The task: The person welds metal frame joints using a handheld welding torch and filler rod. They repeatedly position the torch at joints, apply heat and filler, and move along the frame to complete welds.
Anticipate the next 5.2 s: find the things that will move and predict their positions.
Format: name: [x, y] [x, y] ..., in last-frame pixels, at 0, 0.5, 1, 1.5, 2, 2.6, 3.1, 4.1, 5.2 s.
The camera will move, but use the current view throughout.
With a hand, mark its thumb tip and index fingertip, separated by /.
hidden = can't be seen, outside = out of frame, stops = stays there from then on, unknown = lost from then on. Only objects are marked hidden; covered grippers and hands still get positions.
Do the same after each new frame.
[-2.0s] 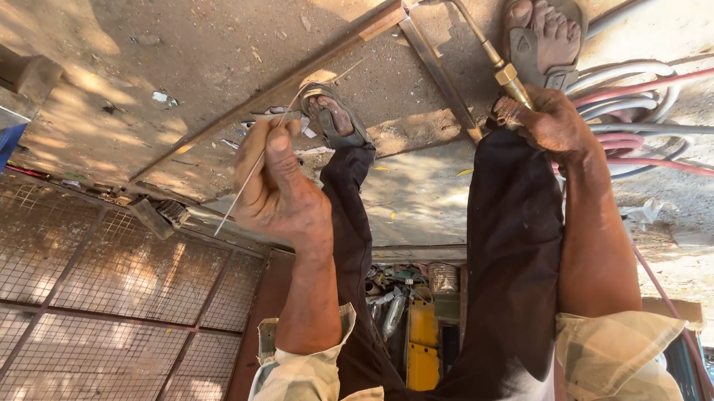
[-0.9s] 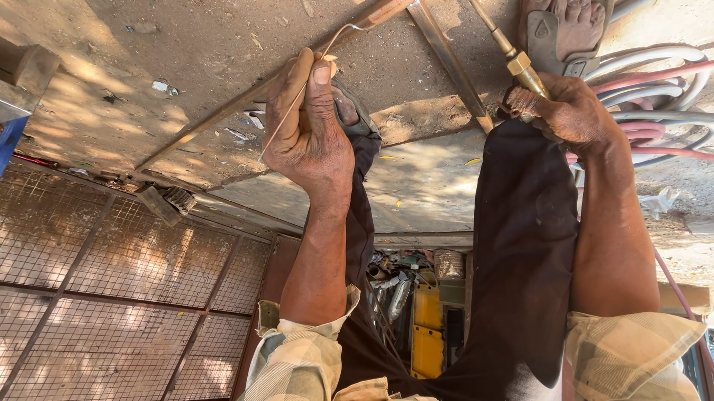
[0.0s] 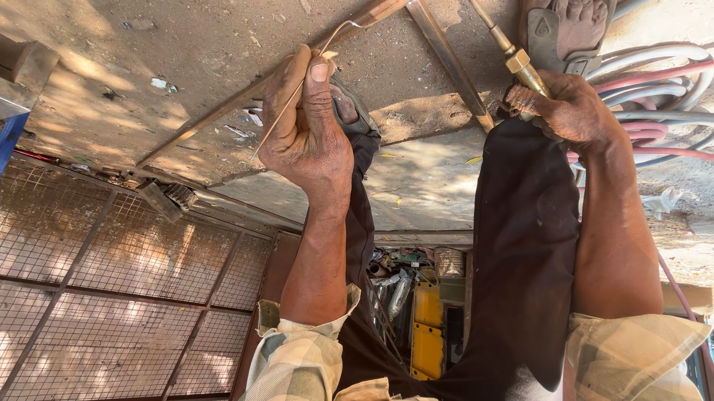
brass gas welding torch: [519, 63] [519, 64] [518, 65] [535, 64] [569, 41] [549, 37] [534, 48] stops
thin filler rod: [303, 80] [304, 79] [300, 79] [280, 105] [318, 179] [343, 92] [348, 87] [349, 77] [349, 76]
left hand: [319, 87]/[307, 65] [319, 86]/[308, 65] [315, 87]/[304, 66] [291, 108]/[282, 94] [305, 187]/[305, 180] [324, 102]/[325, 100] [325, 101]/[326, 100] [324, 96]/[327, 91] [324, 95]/[325, 92]
right hand: [517, 94]/[510, 85] [517, 95]/[509, 85] [515, 95]/[511, 92] [529, 95]/[525, 97] [557, 94]/[565, 98] [535, 93]/[536, 99] [530, 102]/[530, 107] [527, 99]/[528, 104] [527, 98]/[527, 102]

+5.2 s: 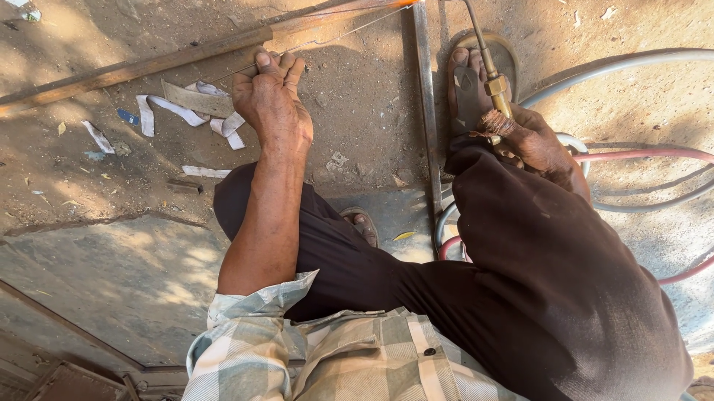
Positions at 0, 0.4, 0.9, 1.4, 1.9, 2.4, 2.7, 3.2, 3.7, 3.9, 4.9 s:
brass gas welding torch: [495, 87] [496, 88] [495, 87] [497, 86] [497, 85] [496, 86] [496, 84] [495, 84] [494, 82] [494, 82] [521, 77]
thin filler rod: [310, 43] [310, 43] [310, 40] [308, 39] [311, 37] [311, 36] [310, 34] [308, 33] [308, 31] [306, 30] [282, 16]
left hand: [267, 55]/[267, 55] [266, 55]/[268, 55] [266, 54]/[267, 55] [266, 52]/[270, 53] [269, 51]/[271, 53] [270, 52]/[273, 52] [265, 50]/[273, 50] [267, 48]/[269, 48] [266, 45]/[271, 48] [266, 44]/[270, 44] [242, 23]/[240, 22]
right hand: [486, 141]/[483, 150] [486, 141]/[482, 149] [487, 140]/[483, 148] [488, 138]/[484, 146] [488, 137]/[484, 145] [488, 138]/[483, 145] [488, 137]/[483, 145] [489, 134]/[484, 142] [492, 135]/[487, 142] [493, 133]/[489, 140] [515, 110]/[507, 117]

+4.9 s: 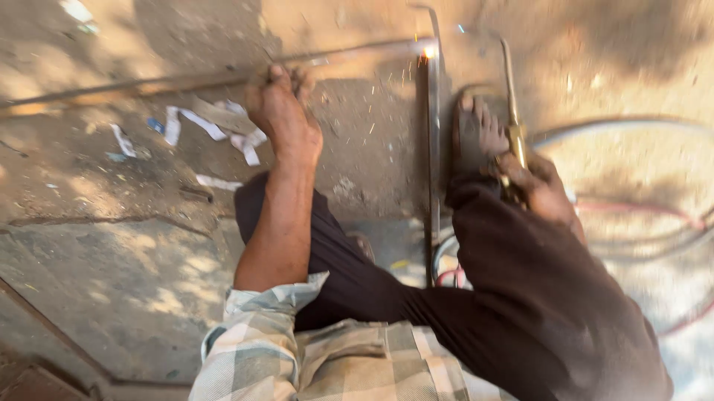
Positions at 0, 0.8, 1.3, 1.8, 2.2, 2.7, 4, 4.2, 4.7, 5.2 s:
brass gas welding torch: [517, 134] outside outside outside outside outside outside outside outside outside
thin filler rod: [312, 61] hidden hidden hidden hidden hidden hidden hidden outside outside
long square metal tube: hidden hidden hidden outside hidden outside outside [209, 395] [272, 327] [272, 309]
left hand: [277, 64]/[274, 62] outside unknown
right hand: [510, 162]/[503, 167] outside outside outside outside outside outside outside outside outside

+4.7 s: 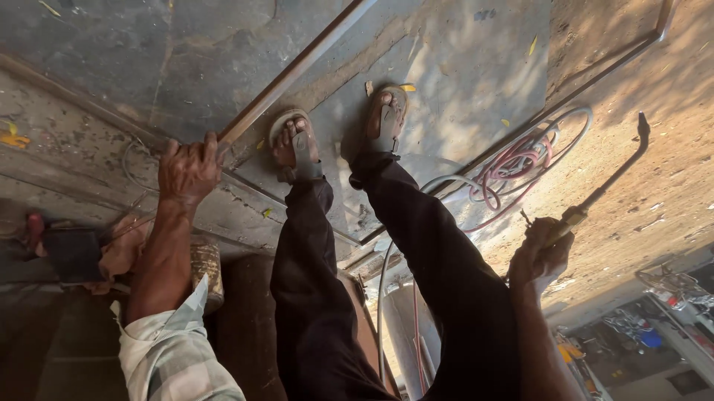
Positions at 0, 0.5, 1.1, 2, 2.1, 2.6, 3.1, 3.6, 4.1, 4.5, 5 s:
brass gas welding torch: [572, 217] [573, 210] [573, 296] outside outside outside outside outside outside outside outside
thin filler rod: [134, 162] [137, 145] [158, 27] hidden hidden hidden hidden hidden hidden hidden hidden
long square metal tube: [292, 71] [285, 48] outside outside outside outside outside outside outside outside outside
left hand: [223, 148]/[212, 130] [230, 111]/[207, 110] outside unknown
right hand: [544, 227]/[549, 222] [546, 219]/[554, 212] [558, 308]/[550, 305] outside/[678, 257] outside outside outside outside outside outside outside

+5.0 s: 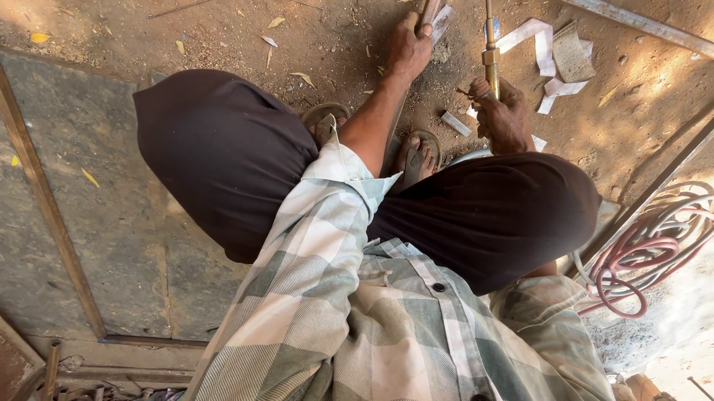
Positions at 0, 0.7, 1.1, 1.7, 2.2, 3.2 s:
brass gas welding torch: [491, 58] [488, 56] [489, 55] [492, 53] [516, 69] [508, 74]
left hand: [433, 13]/[433, 20] [434, 11]/[435, 19] [435, 10]/[434, 20] [433, 13]/[434, 23] [437, 7]/[432, 19] outside
right hand: [479, 94]/[478, 93] [476, 92]/[472, 90] [477, 94]/[475, 91] [479, 80]/[478, 93] [492, 113]/[498, 117] [485, 112]/[488, 114]

